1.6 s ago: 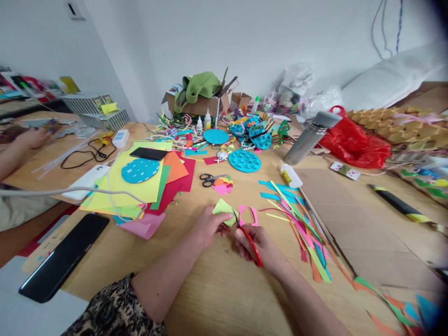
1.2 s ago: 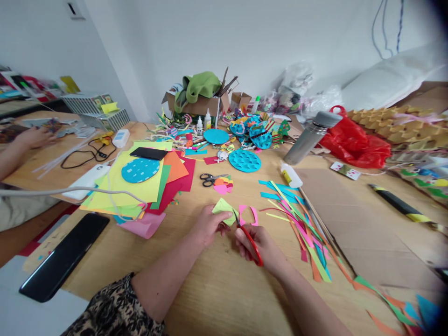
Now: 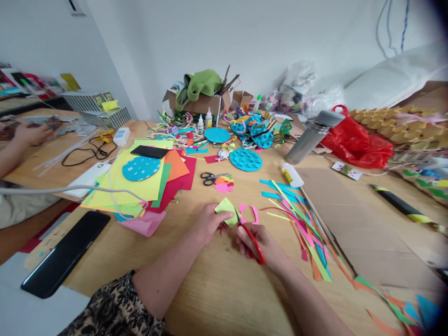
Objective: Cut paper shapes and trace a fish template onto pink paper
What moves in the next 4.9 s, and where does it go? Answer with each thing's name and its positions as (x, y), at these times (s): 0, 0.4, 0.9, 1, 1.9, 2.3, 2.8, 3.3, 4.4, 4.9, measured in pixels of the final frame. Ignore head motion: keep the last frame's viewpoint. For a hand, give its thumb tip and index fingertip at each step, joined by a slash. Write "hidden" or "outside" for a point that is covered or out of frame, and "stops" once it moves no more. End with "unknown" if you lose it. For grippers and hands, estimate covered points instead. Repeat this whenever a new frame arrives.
small light green paper piece: (226, 210) (227, 211) (228, 212) (228, 212) (228, 213) (229, 214) (230, 215) (231, 216) (233, 219) (233, 219)

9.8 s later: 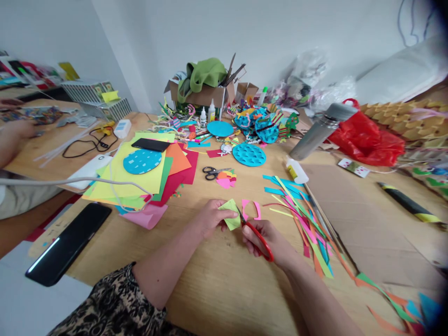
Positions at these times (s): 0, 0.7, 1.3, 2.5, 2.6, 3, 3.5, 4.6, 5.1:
small light green paper piece: (230, 214) (233, 211) (236, 198) (238, 203) stops
left hand: (242, 214)/(235, 217) (243, 218)/(240, 217) (236, 207)/(230, 209) (238, 209)/(233, 213) stops

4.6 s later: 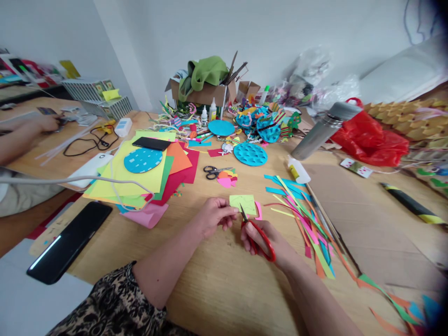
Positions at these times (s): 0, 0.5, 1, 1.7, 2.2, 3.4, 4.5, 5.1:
small light green paper piece: (242, 204) (242, 204) (242, 204) (241, 203) (241, 204) (238, 208) (235, 212) (235, 212)
left hand: (241, 211)/(235, 214) (241, 210)/(235, 214) (241, 210)/(235, 214) (240, 209)/(234, 211) (240, 209)/(234, 211) (244, 214)/(242, 208) (245, 214)/(241, 214) (244, 213)/(239, 215)

